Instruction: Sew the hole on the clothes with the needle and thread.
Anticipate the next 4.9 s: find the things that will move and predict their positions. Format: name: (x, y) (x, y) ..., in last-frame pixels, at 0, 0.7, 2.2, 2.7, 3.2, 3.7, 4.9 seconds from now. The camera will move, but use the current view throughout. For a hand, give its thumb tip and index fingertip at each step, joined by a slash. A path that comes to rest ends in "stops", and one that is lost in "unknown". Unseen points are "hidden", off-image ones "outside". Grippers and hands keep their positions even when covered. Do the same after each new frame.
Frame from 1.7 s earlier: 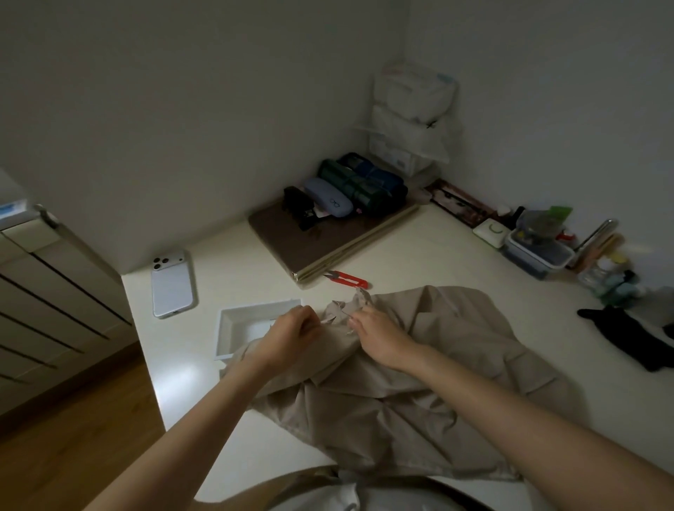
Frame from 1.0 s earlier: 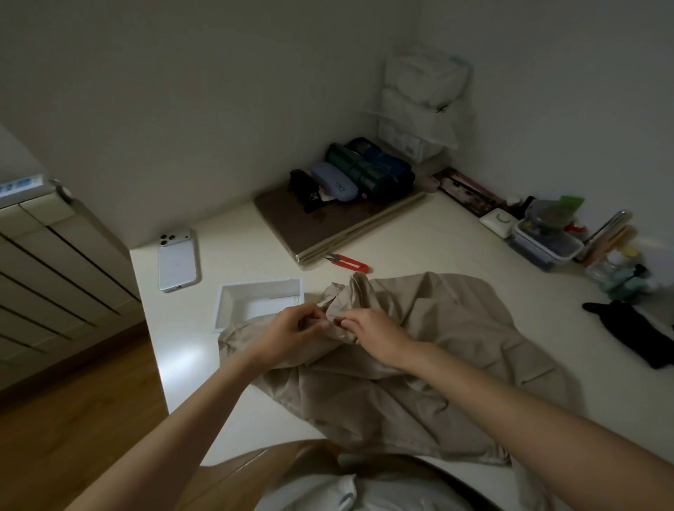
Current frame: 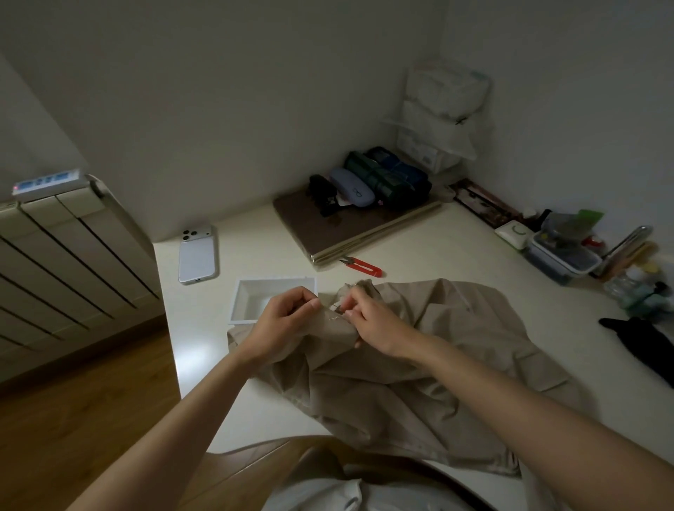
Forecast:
sewing needle with thread: (335, 308) (337, 308) (331, 278) (326, 270) (378, 280) (337, 271) (337, 269)
left hand: (320, 300)/(322, 312) (319, 294)/(323, 307) (333, 281)/(344, 295) (333, 276)/(340, 285) (311, 263)/(312, 273) (324, 261)/(326, 269) (326, 259)/(329, 267)
right hand: (343, 306)/(341, 308) (343, 305)/(342, 312) (335, 286)/(330, 281) (330, 270)/(327, 271) (379, 279)/(372, 286) (329, 269)/(333, 273) (333, 269)/(333, 272)

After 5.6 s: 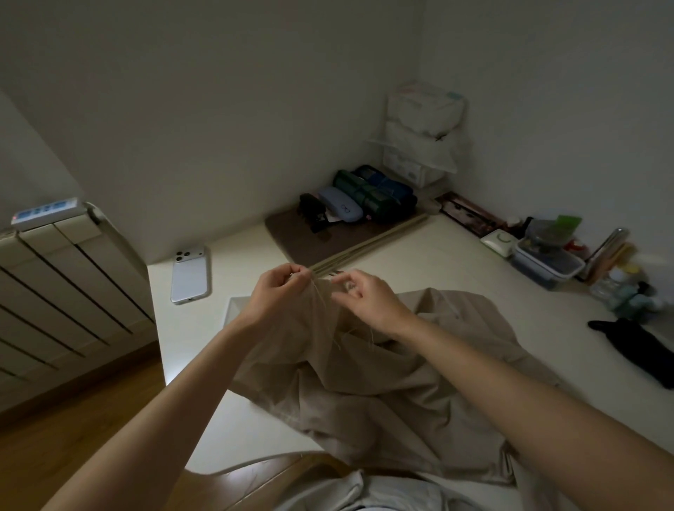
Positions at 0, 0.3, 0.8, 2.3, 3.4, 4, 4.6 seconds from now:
sewing needle with thread: (335, 279) (328, 276) (335, 278) (327, 291) (319, 295) (309, 292) (310, 263)
left hand: (307, 270)/(314, 278) (303, 270)/(309, 278) (306, 281)/(299, 293) (296, 290)/(297, 292) (316, 301)/(318, 303) (299, 283)/(303, 285) (317, 279)/(323, 285)
right hand: (329, 291)/(330, 279) (317, 280)/(323, 292) (337, 281)/(345, 288) (334, 292)/(326, 300) (324, 293)/(320, 300) (314, 303)/(308, 302) (320, 289)/(315, 295)

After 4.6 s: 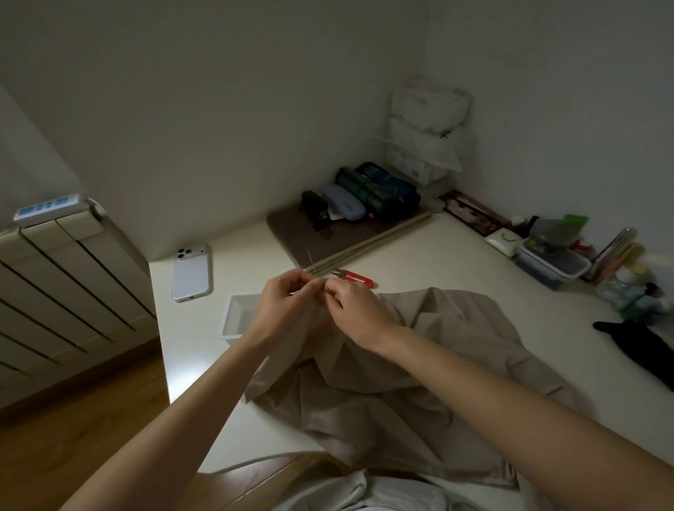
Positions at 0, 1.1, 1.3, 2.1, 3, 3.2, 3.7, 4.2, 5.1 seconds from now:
beige garment: (400, 381) (396, 384) (395, 385) (368, 379) (368, 379) (368, 379) (364, 373) (369, 369) (372, 368)
sewing needle with thread: (312, 262) (311, 274) (307, 272) (325, 226) (281, 268) (277, 273) (275, 288) (294, 278) (321, 270)
left hand: (319, 278)/(325, 284) (314, 285)/(319, 289) (314, 288)/(315, 292) (262, 253)/(275, 264) (229, 314)/(236, 324) (230, 319)/(238, 330) (227, 321)/(226, 327) (222, 289)/(224, 298) (279, 297)/(277, 310)
right hand: (322, 288)/(317, 294) (313, 274)/(311, 272) (310, 270)/(310, 274) (325, 231)/(314, 238) (285, 266)/(280, 278) (275, 276)/(271, 289) (275, 292)/(278, 301) (297, 283)/(296, 289) (329, 283)/(322, 283)

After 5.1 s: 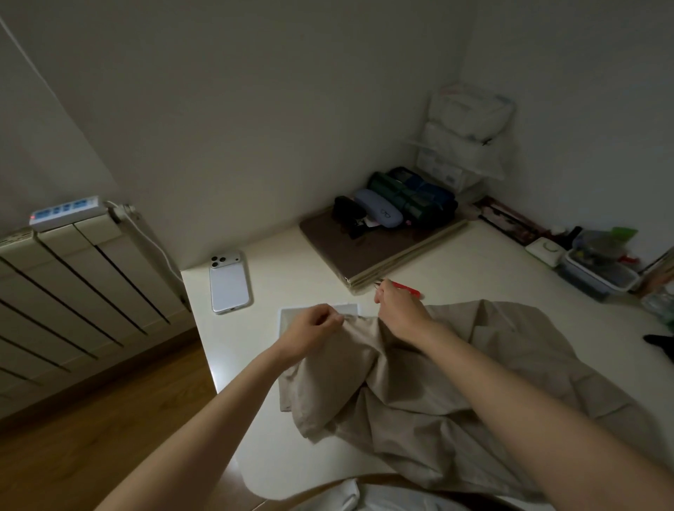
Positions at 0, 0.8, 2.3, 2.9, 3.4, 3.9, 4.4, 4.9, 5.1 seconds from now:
beige garment: (453, 392) (451, 391) (436, 388) (450, 387) (456, 391) stops
sewing needle with thread: (378, 284) (404, 274) (385, 219) (346, 282) (351, 300) (366, 305) (370, 317) stops
left hand: (341, 314)/(340, 328) (333, 321)/(330, 337) (304, 263)/(306, 253) (322, 331)/(322, 340) (320, 345)/(311, 343) (307, 348)/(302, 350) (306, 366)/(301, 357) (303, 357)/(304, 359) (295, 330)/(297, 340)
right hand: (387, 299)/(379, 297) (408, 278)/(404, 282) (389, 225)/(374, 231) (348, 286)/(341, 297) (357, 300)/(349, 313) (371, 306)/(364, 318) (377, 319)/(370, 328) stops

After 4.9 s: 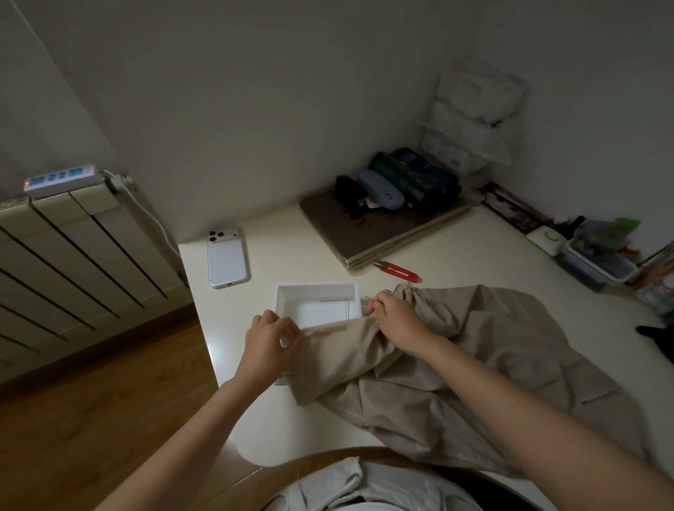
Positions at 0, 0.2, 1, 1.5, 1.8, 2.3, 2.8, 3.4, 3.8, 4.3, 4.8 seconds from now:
sewing needle with thread: (371, 299) (371, 299) (368, 291) (361, 305) (354, 317) (352, 318) (349, 318) (348, 302) (337, 292) (327, 292) (356, 281)
left hand: (298, 333)/(300, 335) (291, 306)/(293, 316) (365, 313)/(362, 318) (352, 323)/(344, 331) (342, 317)/(339, 326) (340, 314)/(336, 323) (344, 317)/(342, 328) (340, 299)/(346, 313) (332, 288)/(341, 305) (334, 285)/(346, 298) (318, 272)/(322, 288)
right hand: (377, 299)/(370, 309) (377, 298)/(371, 308) (374, 292)/(367, 303) (370, 303)/(358, 305) (361, 313)/(357, 316) (356, 316)/(352, 320) (351, 319)/(347, 325) (354, 302)/(347, 301) (357, 291)/(351, 284) (329, 292)/(328, 287) (358, 282)/(355, 293)

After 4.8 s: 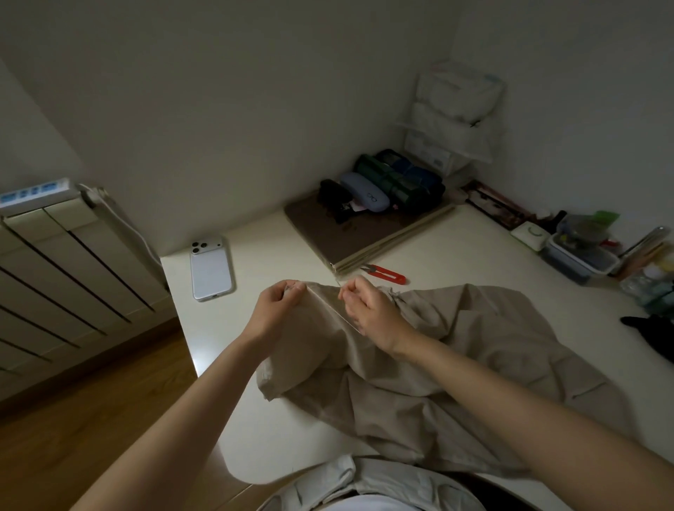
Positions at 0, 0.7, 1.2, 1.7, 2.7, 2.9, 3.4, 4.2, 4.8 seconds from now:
sewing needle with thread: (341, 289) (336, 286) (344, 328) (363, 339) (329, 275) (339, 279) (350, 279) (358, 278) (360, 278)
left hand: (303, 281)/(308, 296) (319, 291)/(324, 307) (301, 284)/(303, 296) (297, 277)/(299, 291) (327, 296)/(330, 308) (322, 305)/(313, 309) (333, 308)/(330, 312) (293, 308)/(285, 297) (356, 300)/(357, 294)
right hand: (343, 289)/(341, 301) (325, 301)/(331, 301) (345, 332)/(350, 343) (363, 346)/(376, 353) (337, 278)/(328, 295) (344, 275)/(337, 290) (356, 274)/(348, 289) (363, 279)/(355, 296) (365, 273)/(358, 287)

